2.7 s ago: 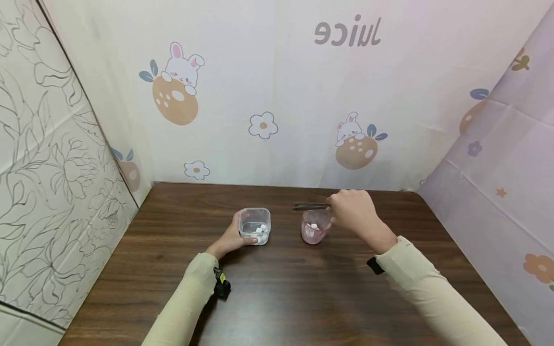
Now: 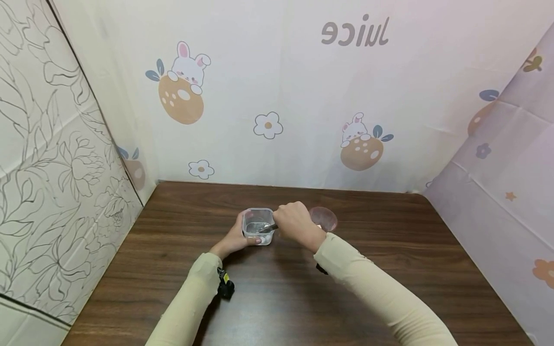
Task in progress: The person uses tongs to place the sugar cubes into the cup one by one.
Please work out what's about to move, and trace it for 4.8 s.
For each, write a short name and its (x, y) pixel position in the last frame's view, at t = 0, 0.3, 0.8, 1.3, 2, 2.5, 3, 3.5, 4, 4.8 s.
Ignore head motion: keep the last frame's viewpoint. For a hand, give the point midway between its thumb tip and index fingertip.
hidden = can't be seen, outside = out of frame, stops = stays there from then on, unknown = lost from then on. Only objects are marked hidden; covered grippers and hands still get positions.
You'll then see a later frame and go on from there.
metal tongs: (269, 228) (268, 227) (269, 222) (277, 217) (295, 211) (314, 210) (332, 216) (338, 223) (337, 224) (331, 225)
white sugar cube: hidden (258, 231) (256, 226) (261, 220) (277, 210) (293, 209) (312, 214) (320, 221) (320, 225) (317, 227)
right hand: (292, 228) (294, 225) (298, 224) (305, 221) (327, 215) (347, 216) (365, 225) (369, 229) (369, 225) (356, 224)

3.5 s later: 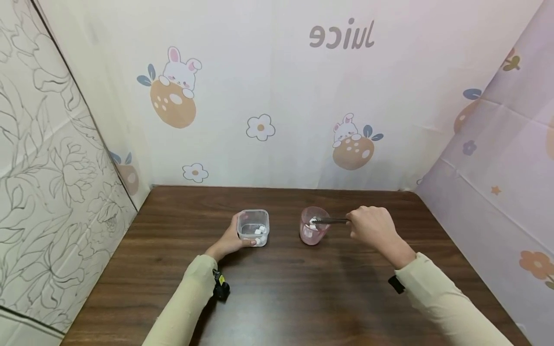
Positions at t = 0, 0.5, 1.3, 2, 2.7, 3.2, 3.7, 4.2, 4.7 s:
metal tongs: (331, 221) (329, 222) (324, 224) (323, 224) (326, 214) (313, 209) (287, 214) (271, 219) (264, 222)
right hand: (361, 226) (361, 223) (348, 222) (344, 224) (357, 217) (348, 212) (323, 215) (302, 220) (288, 215)

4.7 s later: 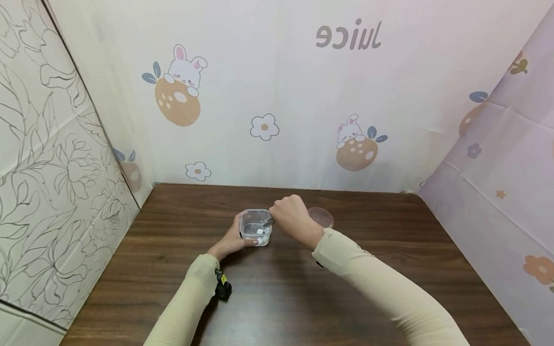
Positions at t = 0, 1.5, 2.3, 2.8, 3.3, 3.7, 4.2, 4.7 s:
metal tongs: (267, 222) hidden (268, 219) (271, 217) (280, 218) (295, 213) (316, 209) (333, 214)
white sugar cube: hidden hidden (260, 223) (257, 220) (262, 220) (275, 213) (294, 208) (312, 212)
right hand: (291, 216) (280, 217) (293, 215) (302, 222) (310, 223) (328, 218) (348, 216) (363, 221)

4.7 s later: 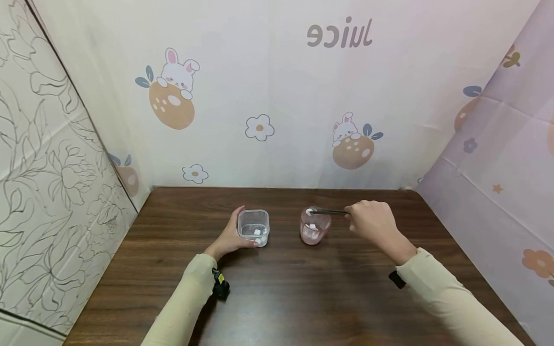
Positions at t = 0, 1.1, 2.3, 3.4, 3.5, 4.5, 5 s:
metal tongs: (329, 212) (328, 221) (324, 219) (293, 206) (289, 207) (266, 223) (263, 225)
white sugar cube: (309, 211) (312, 224) hidden hidden hidden hidden hidden
right hand: (359, 219) (358, 224) (354, 221) (327, 209) (324, 209) (292, 218) (284, 218)

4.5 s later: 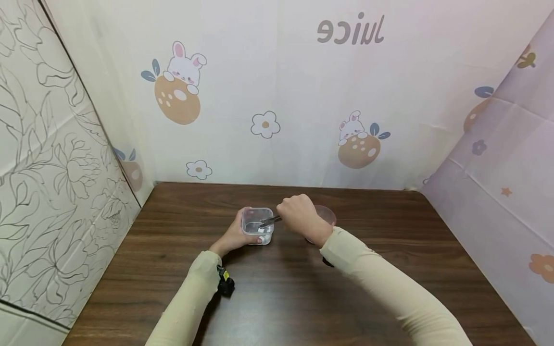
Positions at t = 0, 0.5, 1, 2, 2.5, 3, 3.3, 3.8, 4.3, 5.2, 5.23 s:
metal tongs: (271, 221) (268, 224) (266, 224) (269, 220) (281, 214) (297, 211) (307, 207) (323, 207) (335, 217) (329, 221) (329, 221)
white sugar cube: (261, 230) (261, 230) (261, 229) (261, 224) (267, 218) (281, 213) (290, 208) (306, 207) (317, 217) (318, 223) (318, 223)
right hand: (298, 217) (289, 217) (287, 217) (296, 213) (311, 221) (330, 213) (342, 211) (361, 212) (371, 220) (359, 220) (359, 219)

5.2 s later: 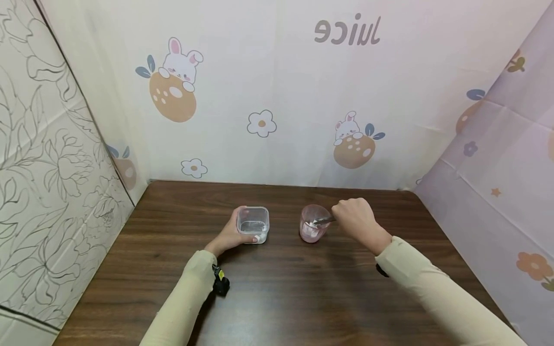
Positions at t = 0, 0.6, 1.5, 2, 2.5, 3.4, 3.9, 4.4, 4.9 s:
metal tongs: (325, 220) (324, 219) (315, 207) (283, 211) (262, 222) (259, 227) stops
right hand: (354, 219) (353, 218) (351, 209) (314, 213) (288, 219) (278, 224) stops

